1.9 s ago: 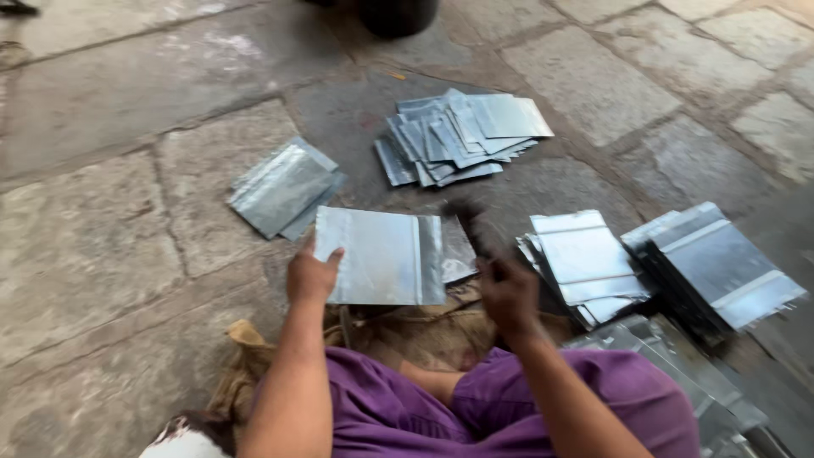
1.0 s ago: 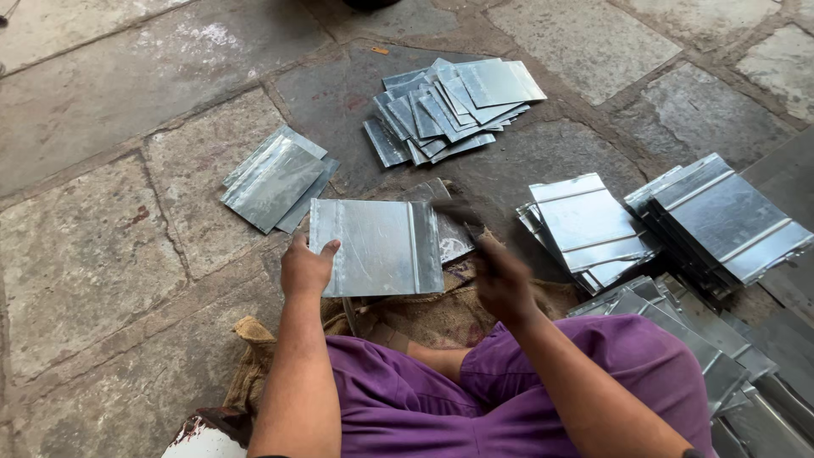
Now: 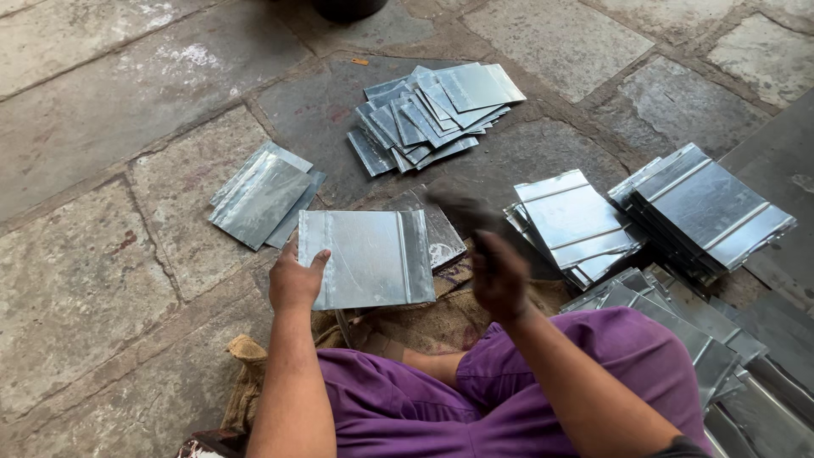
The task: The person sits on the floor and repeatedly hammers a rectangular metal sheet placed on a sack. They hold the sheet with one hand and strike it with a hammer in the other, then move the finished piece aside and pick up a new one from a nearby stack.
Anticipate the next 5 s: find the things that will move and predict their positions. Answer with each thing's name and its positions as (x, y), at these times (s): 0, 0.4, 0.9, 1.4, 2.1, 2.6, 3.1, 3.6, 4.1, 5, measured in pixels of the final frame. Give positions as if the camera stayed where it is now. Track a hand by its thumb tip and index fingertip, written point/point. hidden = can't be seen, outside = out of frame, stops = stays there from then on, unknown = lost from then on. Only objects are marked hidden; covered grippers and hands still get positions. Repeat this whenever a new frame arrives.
rectangular galvanized metal sheet: (365, 258) (370, 261) (373, 262) (373, 260) (367, 238) (365, 232) (362, 231) (360, 230) (363, 229) (369, 233)
dark metal hammer: (473, 228) (494, 199) (480, 196) (448, 216) (576, 171) (439, 263) (510, 253) (681, 244) (522, 177) (456, 240)
left hand: (332, 254)/(302, 240) (332, 254)/(300, 249) (332, 255)/(299, 252) (328, 253)/(305, 255) (325, 241)/(313, 250) (323, 237)/(308, 239) (321, 240)/(310, 243) (319, 238)/(302, 234) (320, 238)/(310, 236) (326, 238)/(315, 240)
right hand: (470, 249)/(472, 235) (490, 233)/(491, 218) (480, 229)/(479, 214) (457, 242)/(457, 237) (565, 239)/(558, 223) (458, 283)/(458, 265) (466, 266)/(466, 249) (543, 262)/(543, 233) (503, 239)/(502, 221) (470, 268)/(465, 266)

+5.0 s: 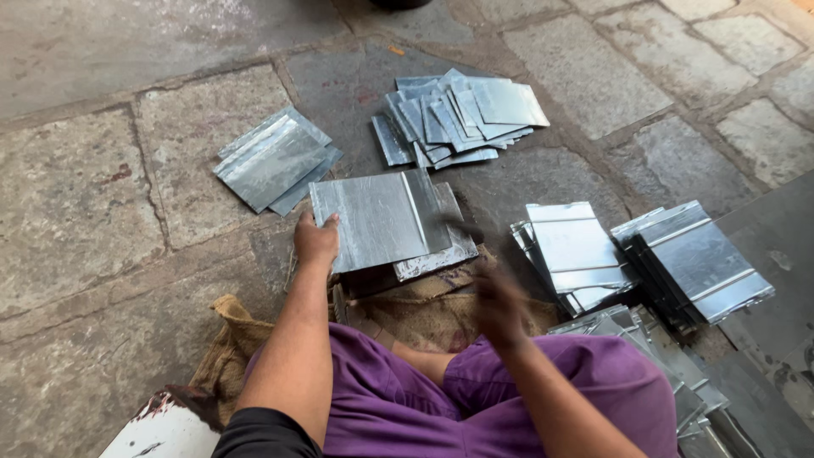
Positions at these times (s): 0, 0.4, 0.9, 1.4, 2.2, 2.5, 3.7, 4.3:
dark metal hammer: (471, 244) (676, 247) (577, 171) (500, 191) (669, 239) (451, 236) (446, 255) (449, 247)
right hand: (479, 274)/(474, 271) (566, 269)/(570, 255) (546, 234)/(549, 239) (499, 238)/(501, 226) (575, 266)/(569, 242) (463, 270)/(462, 272) (460, 272)/(465, 272) (464, 271)/(466, 258)

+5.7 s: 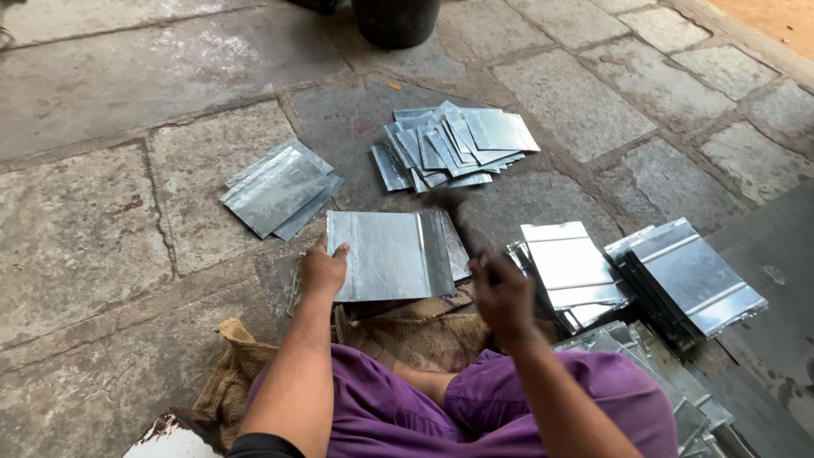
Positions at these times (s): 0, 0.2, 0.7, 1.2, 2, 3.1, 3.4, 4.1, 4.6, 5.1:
dark metal hammer: (463, 229) (622, 218) (483, 197) (453, 247) (505, 187) (455, 249) (648, 201) (654, 235) (537, 154) (472, 206)
left hand: (348, 246)/(323, 234) (346, 249)/(325, 237) (347, 249)/(323, 238) (349, 249)/(325, 237) (349, 250)/(329, 238) (348, 249)/(328, 237) (348, 250)/(332, 238) (347, 249)/(333, 239) stops
right hand: (474, 268)/(475, 261) (558, 272)/(559, 255) (498, 246)/(497, 228) (463, 278)/(467, 278) (511, 243)/(509, 231) (461, 274)/(463, 273) (563, 264)/(568, 236) (581, 270)/(572, 243) (537, 221)/(522, 232) (482, 248)/(480, 244)

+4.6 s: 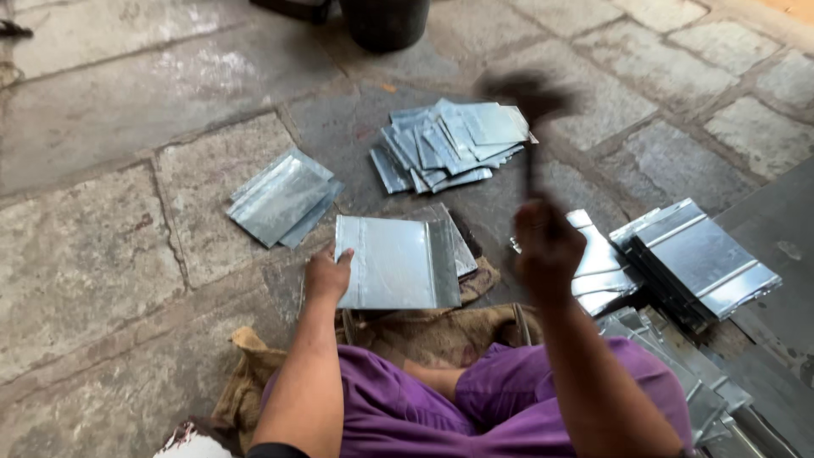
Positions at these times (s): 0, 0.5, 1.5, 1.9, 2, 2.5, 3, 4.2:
dark metal hammer: (529, 140) (471, 198) (515, 224) (479, 177) (548, 188) (469, 206) (473, 232) (475, 230)
left hand: (352, 255)/(341, 244) (353, 253)/(343, 244) (356, 257)/(347, 247) (354, 254)/(344, 244) (354, 253)/(347, 244) (352, 257)/(348, 253) (350, 269)/(345, 273) (350, 262)/(328, 271)
right hand: (534, 208)/(521, 220) (483, 240)/(482, 235) (506, 253)/(498, 245) (504, 235)/(500, 227) (534, 239)/(525, 219) (479, 250)/(477, 252) (478, 254)/(476, 274) (477, 255)/(478, 243)

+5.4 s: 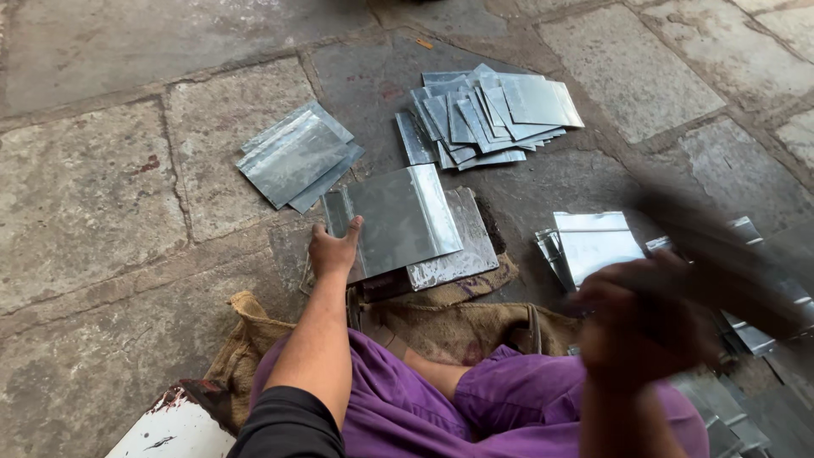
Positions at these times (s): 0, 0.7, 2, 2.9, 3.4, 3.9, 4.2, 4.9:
dark metal hammer: (674, 274) (726, 313) (469, 268) (649, 187) (513, 224) (473, 258) (705, 238) (690, 270)
left hand: (362, 220)/(321, 229) (368, 220)/(326, 223) (370, 221)/(324, 212) stops
right hand: (612, 291)/(623, 265) (609, 325)/(627, 299) (491, 290)/(491, 281) (610, 255)/(611, 241) (522, 267)/(520, 267) (489, 285)/(493, 270) (620, 272)/(611, 269) (570, 278)/(560, 262)

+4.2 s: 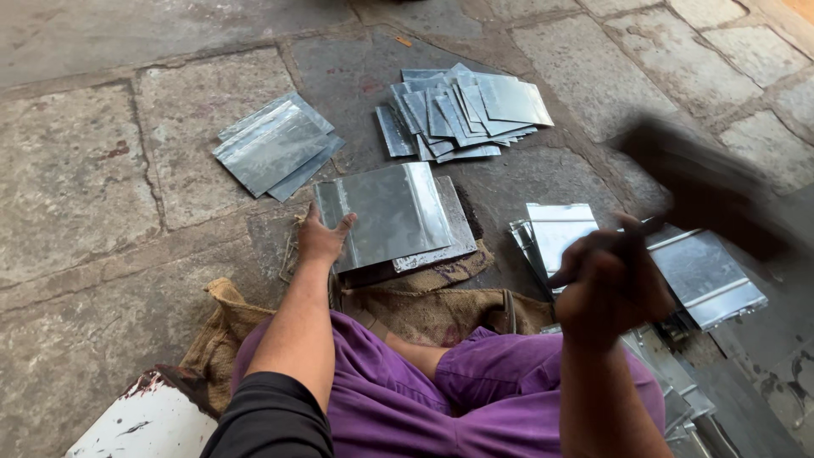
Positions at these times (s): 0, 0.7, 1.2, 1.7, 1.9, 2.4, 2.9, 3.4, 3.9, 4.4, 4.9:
rectangular galvanized metal sheet: (383, 216) (384, 227) (385, 221) (385, 231) (387, 234) (384, 232) (379, 231) (381, 233) (380, 224) (381, 234) (382, 236)
dark metal hammer: (661, 219) (649, 249) (604, 212) (524, 200) (602, 255) (590, 213) (535, 195) (481, 212) (460, 233) (455, 241) (520, 236)
left hand: (356, 218)/(310, 203) (358, 220)/(308, 204) (355, 223)/(310, 209) (357, 229)/(313, 212) (358, 230)/(313, 214) (358, 236)/(300, 213) (357, 234)/(303, 214) (357, 232)/(303, 214) (355, 229)/(303, 210) (357, 235)/(306, 217) (358, 237)/(306, 217)
right hand: (589, 252)/(581, 251) (545, 261)/(535, 246) (550, 264)/(555, 243) (523, 254)/(515, 251) (537, 273)/(532, 257) (544, 269)/(549, 250) (526, 257)/(526, 243) (488, 254)/(491, 241) (462, 269)/(468, 254) (465, 269)/(469, 262) (492, 268)/(496, 254)

